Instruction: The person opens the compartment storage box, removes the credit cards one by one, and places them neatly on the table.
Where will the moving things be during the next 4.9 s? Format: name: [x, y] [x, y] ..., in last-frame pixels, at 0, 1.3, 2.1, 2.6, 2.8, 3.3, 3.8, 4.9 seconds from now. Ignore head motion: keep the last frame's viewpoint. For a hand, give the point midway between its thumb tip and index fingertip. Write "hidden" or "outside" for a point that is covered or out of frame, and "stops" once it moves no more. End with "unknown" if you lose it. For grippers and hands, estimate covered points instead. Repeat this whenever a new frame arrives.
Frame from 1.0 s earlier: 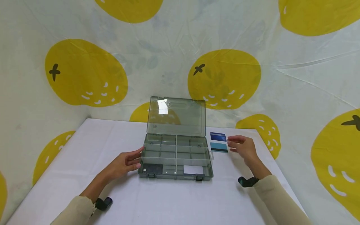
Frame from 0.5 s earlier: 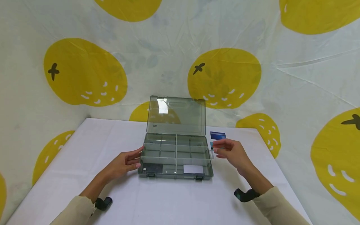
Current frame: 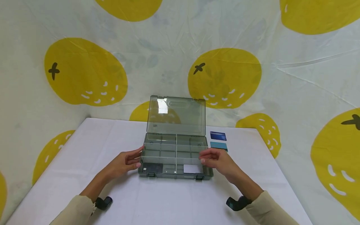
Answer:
white card with black stripe: [193, 169] [186, 169] [186, 168] [186, 167] [185, 167] [185, 167] [191, 162] [225, 154]
right hand: [204, 158] [192, 160] [194, 158] [193, 159] [192, 160] [190, 162] [202, 156] [235, 150]

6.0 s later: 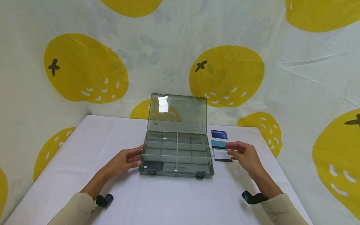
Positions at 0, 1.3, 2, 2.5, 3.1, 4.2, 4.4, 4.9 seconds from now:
black credit card: [154, 166] [154, 166] [151, 166] [151, 165] [151, 163] [152, 161] [156, 159] [177, 154]
right hand: [231, 147] [165, 158] [153, 161] [155, 159] [154, 159] [160, 160] [166, 158] [188, 154]

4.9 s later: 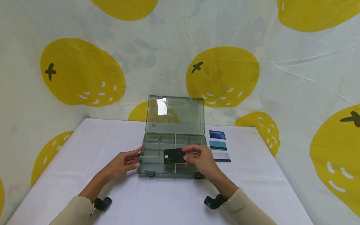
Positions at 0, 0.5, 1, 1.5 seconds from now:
black credit card: [175, 156] [201, 155] [221, 159] [226, 170]
right hand: [186, 155] [213, 154] [233, 159] [239, 169]

